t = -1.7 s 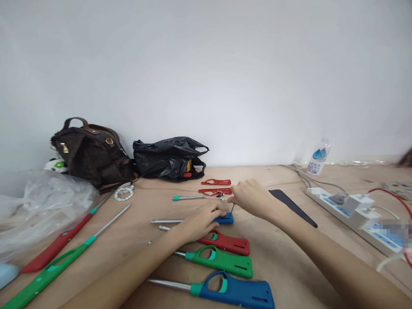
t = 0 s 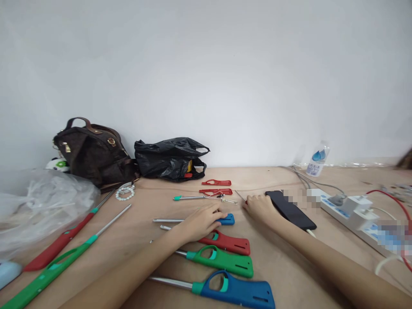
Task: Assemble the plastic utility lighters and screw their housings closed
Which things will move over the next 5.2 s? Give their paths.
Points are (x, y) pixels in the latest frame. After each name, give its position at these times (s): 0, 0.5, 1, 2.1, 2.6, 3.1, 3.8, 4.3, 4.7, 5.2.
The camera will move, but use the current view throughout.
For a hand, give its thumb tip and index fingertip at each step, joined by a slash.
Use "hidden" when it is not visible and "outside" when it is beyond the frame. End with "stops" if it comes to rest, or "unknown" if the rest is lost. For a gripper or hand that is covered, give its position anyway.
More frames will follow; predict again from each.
red lighter housing half: (216, 191) (216, 191) (215, 191) (225, 204) (221, 212) stops
metal lighter nozzle with teal tip and wired igniter: (200, 197) (200, 197) (200, 197) (200, 197) (200, 197) (204, 190) (205, 199) (204, 203) stops
left hand: (220, 224)/(228, 221) (220, 223)/(228, 221) (220, 224)/(228, 220) (195, 214)/(201, 213) (195, 198)/(199, 198) (201, 190)/(205, 192) (207, 199)/(205, 200) (205, 205)/(205, 205) stops
right hand: (245, 203)/(251, 204) (243, 197)/(254, 197) (225, 190)/(223, 190) (240, 199)/(237, 203) (230, 199)/(230, 199) (232, 193)/(230, 197) (232, 200)/(233, 201) (233, 212)/(230, 210) (235, 214)/(230, 212) (236, 213)/(230, 214)

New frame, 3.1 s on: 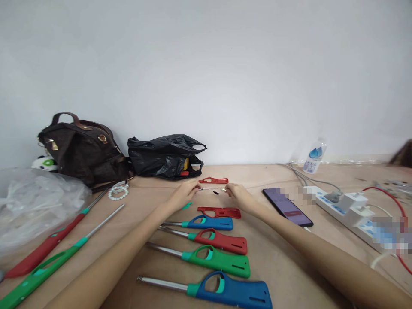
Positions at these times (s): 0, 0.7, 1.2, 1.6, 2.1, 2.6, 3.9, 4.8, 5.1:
metal lighter nozzle with teal tip and wired igniter: (200, 190) (200, 199) (199, 203) (198, 204) (198, 205) (200, 209) stops
left hand: (197, 189)/(202, 191) (203, 198)/(201, 199) (202, 204)/(201, 204) (200, 206)/(201, 206) (199, 206)/(201, 207) (198, 210)/(201, 209) (195, 210)/(198, 211) (205, 208)/(202, 212) (204, 207)/(204, 212)
right hand: (229, 192)/(227, 195) (228, 199)/(229, 200) (230, 211)/(227, 209) (232, 213)/(227, 211) (233, 212)/(227, 213) (232, 209)/(228, 214) stops

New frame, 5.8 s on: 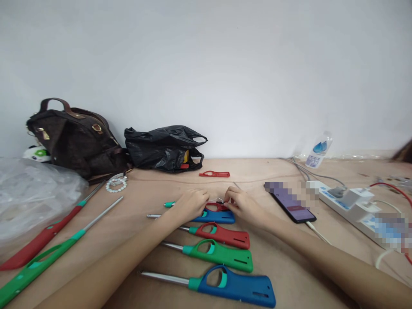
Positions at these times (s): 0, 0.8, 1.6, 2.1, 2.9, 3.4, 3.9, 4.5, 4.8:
left hand: (205, 201)/(205, 205) (205, 202)/(210, 202) (205, 203)/(215, 202) stops
right hand: (227, 203)/(227, 206) (227, 206)/(221, 206) (226, 206)/(215, 205) stops

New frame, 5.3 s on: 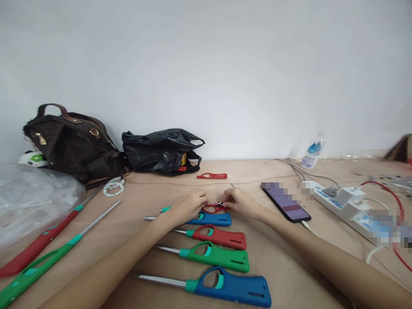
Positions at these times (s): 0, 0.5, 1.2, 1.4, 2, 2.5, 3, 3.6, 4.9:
left hand: (202, 203)/(207, 208) (206, 203)/(205, 208) (207, 202)/(208, 206) (207, 201)/(209, 206) (210, 202)/(213, 202) (221, 202)/(220, 206) (219, 201)/(218, 204) (220, 201)/(220, 204) (207, 205)/(211, 212)

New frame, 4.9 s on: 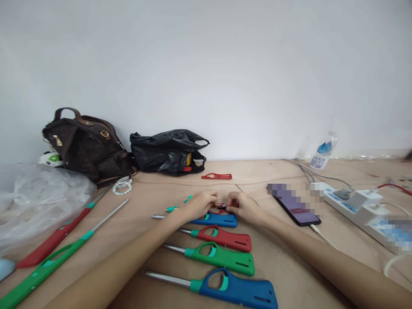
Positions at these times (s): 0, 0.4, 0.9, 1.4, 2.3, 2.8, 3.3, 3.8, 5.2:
teal plastic trigger: (188, 199) (188, 199) (193, 197) (212, 203) (217, 205) (217, 207) stops
left hand: (212, 205)/(216, 212) (199, 187)/(203, 188) (191, 198)/(197, 198) (212, 203)/(217, 204) (215, 202)/(216, 206) (215, 207)/(220, 207) stops

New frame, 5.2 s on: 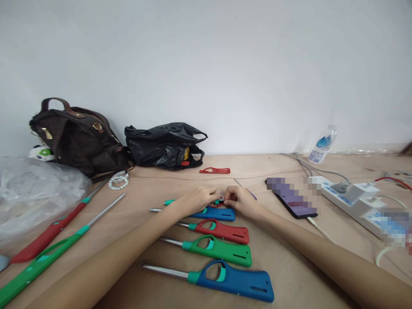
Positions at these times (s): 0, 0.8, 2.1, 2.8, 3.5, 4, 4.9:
red lighter housing half: (215, 171) (215, 171) (215, 171) (214, 171) (220, 188) (218, 198) (218, 200)
left hand: (212, 201)/(220, 201) (205, 207)/(216, 206) (202, 196)/(205, 196) (197, 191)/(200, 193) (197, 187)/(201, 186) (200, 194)/(204, 195) (204, 200)/(206, 200)
right hand: (228, 203)/(227, 203) (229, 204)/(227, 210) (222, 203)/(221, 205) (220, 170)/(219, 168) (226, 193)/(227, 190) (221, 200)/(222, 196) (220, 204)/(221, 199)

